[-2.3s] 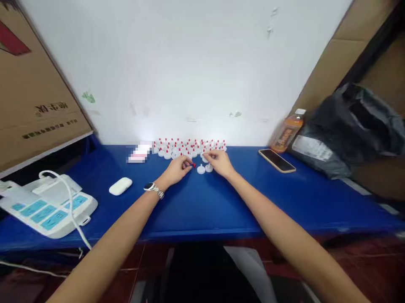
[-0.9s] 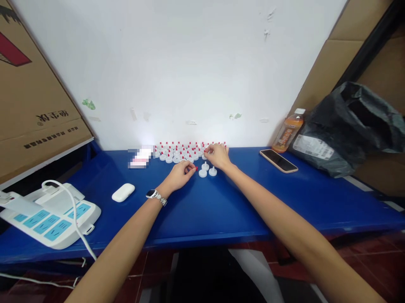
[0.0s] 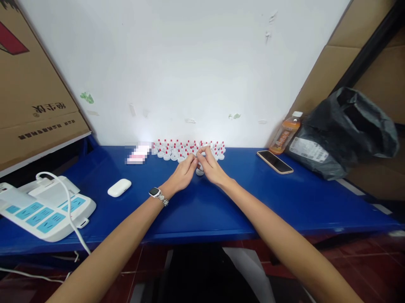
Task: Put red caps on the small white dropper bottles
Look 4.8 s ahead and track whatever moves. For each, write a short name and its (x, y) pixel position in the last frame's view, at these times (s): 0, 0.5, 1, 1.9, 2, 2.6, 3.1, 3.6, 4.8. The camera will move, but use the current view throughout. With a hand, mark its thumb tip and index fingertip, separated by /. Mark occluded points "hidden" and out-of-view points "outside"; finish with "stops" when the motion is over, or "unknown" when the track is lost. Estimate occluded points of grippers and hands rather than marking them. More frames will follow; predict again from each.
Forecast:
white dropper top: (198, 157) (197, 160) (202, 163) (208, 164) (208, 163) (208, 163) hidden hidden hidden
white dropper top: hidden hidden hidden hidden hidden (206, 152) (197, 156) (203, 155) (205, 160)
left hand: (198, 160)/(196, 166) (192, 152)/(190, 164) (199, 164)/(199, 163) (192, 164)/(191, 165) (192, 163)/(191, 165) (191, 161)/(191, 162) (196, 158)/(196, 161) (185, 147)/(185, 159) (190, 161)/(191, 164)
right hand: (199, 154)/(199, 156) (198, 155)/(195, 156) (201, 152)/(200, 160) (208, 159)/(206, 160) (208, 157)/(207, 157) (209, 147)/(209, 148) (199, 151)/(198, 158) (202, 149)/(201, 154) (205, 155)/(203, 155)

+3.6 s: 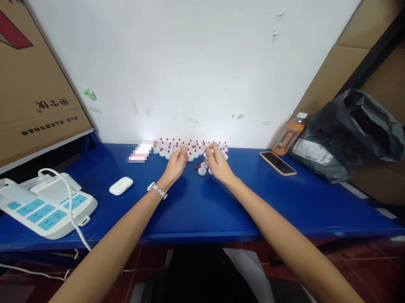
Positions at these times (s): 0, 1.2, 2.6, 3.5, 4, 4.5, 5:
white dropper top: hidden hidden (201, 155) (209, 151) (209, 157) (205, 155) (200, 155)
left hand: (188, 147)/(188, 159) (193, 161)/(194, 164) (201, 159)/(198, 166) (194, 151)/(191, 162) (200, 161)/(202, 161) (207, 167)/(208, 158) (202, 162)/(199, 153)
right hand: (206, 149)/(204, 154) (207, 155)/(206, 155) (202, 150)/(203, 167) (209, 148)/(210, 155) (209, 145)/(208, 157) (207, 144)/(203, 151) (202, 150)/(204, 151)

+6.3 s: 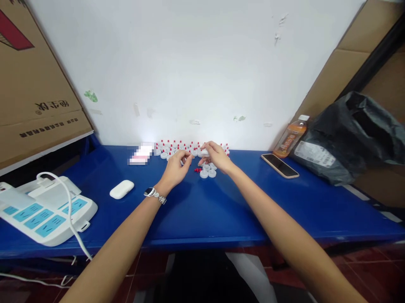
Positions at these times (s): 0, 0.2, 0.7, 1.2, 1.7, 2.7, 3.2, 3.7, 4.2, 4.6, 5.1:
white dropper top: (204, 153) (200, 156) (204, 161) (204, 159) (204, 157) (206, 161) (205, 160) (203, 161) (202, 162) (196, 169) (197, 175)
left hand: (193, 156)/(193, 159) (199, 159)/(200, 158) (205, 164)/(203, 169) (206, 166)/(202, 172) (198, 158)/(196, 165) (202, 164)/(202, 164) (185, 161)/(187, 160) (191, 167)/(195, 165) (198, 169)/(203, 167) (187, 164)/(190, 162) (181, 161)/(184, 160)
right hand: (203, 145)/(202, 149) (197, 154)/(197, 156) (203, 168)/(199, 162) (204, 173)/(194, 160) (207, 151)/(202, 157) (205, 154)/(202, 159) (207, 154)/(203, 157) (205, 156)/(202, 159) (204, 157)/(202, 160) (198, 165)/(194, 167) (200, 161)/(198, 164)

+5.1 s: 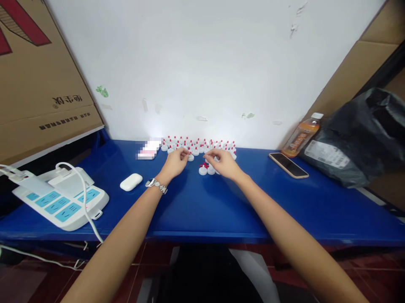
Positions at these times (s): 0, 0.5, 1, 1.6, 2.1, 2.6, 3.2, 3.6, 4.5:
white dropper top: hidden (208, 156) (209, 151) (208, 153) (208, 153) (210, 154) (219, 149) (213, 157) hidden
left hand: (188, 156)/(190, 155) (195, 153)/(195, 155) (209, 154)/(207, 156) (206, 145)/(202, 158) (208, 146)/(202, 161) (211, 147)/(209, 157) (210, 157)/(208, 158) (194, 147)/(195, 151) (178, 152)/(178, 155)
right hand: (207, 157)/(204, 160) (207, 156)/(205, 161) (211, 149)/(207, 154) (207, 154)/(204, 150) (209, 150)/(207, 153) (211, 148)/(209, 152) (221, 146)/(218, 148) (211, 153)/(209, 155) (190, 154)/(188, 152)

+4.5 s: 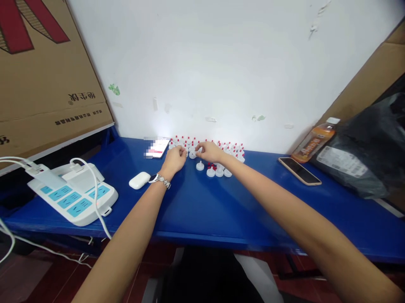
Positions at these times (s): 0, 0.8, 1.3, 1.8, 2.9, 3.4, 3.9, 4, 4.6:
white dropper top: (198, 153) (209, 154) (216, 157) hidden (219, 158) (203, 169) stops
white dropper top: hidden hidden hidden hidden hidden hidden hidden (205, 151) (211, 144)
left hand: (186, 152)/(187, 155) (207, 148)/(204, 152) (215, 154)/(210, 160) (217, 153)/(212, 161) (205, 162)/(204, 160) (199, 162)/(200, 160) (197, 157)/(199, 156) (193, 157)/(197, 156) (199, 147)/(203, 146)
right hand: (198, 155)/(196, 153) (212, 156)/(209, 152) (214, 157)/(212, 160) (216, 157)/(213, 160) (216, 150)/(213, 158) (204, 167)/(201, 169) (214, 149)/(211, 150) (208, 149)/(207, 148) (215, 139)/(215, 140)

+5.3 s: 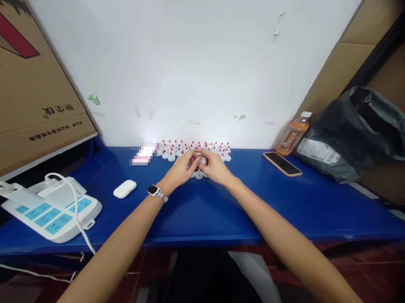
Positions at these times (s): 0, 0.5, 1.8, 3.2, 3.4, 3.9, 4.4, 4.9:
white dropper top: hidden hidden (195, 154) (199, 150) (199, 154) (202, 158) (203, 155) (214, 150)
left hand: (201, 159)/(198, 162) (197, 153)/(194, 161) (185, 153)/(185, 159) (188, 152)/(188, 153) (197, 154)/(197, 157) (202, 159)/(199, 165) (200, 150)/(204, 159) (194, 149)/(192, 157)
right hand: (199, 163)/(192, 153) (197, 152)/(194, 156) (193, 152)/(193, 153) (201, 143)/(199, 146) (199, 155)/(199, 154) (199, 164)/(194, 151) (201, 160)/(198, 154) (213, 153)/(210, 148)

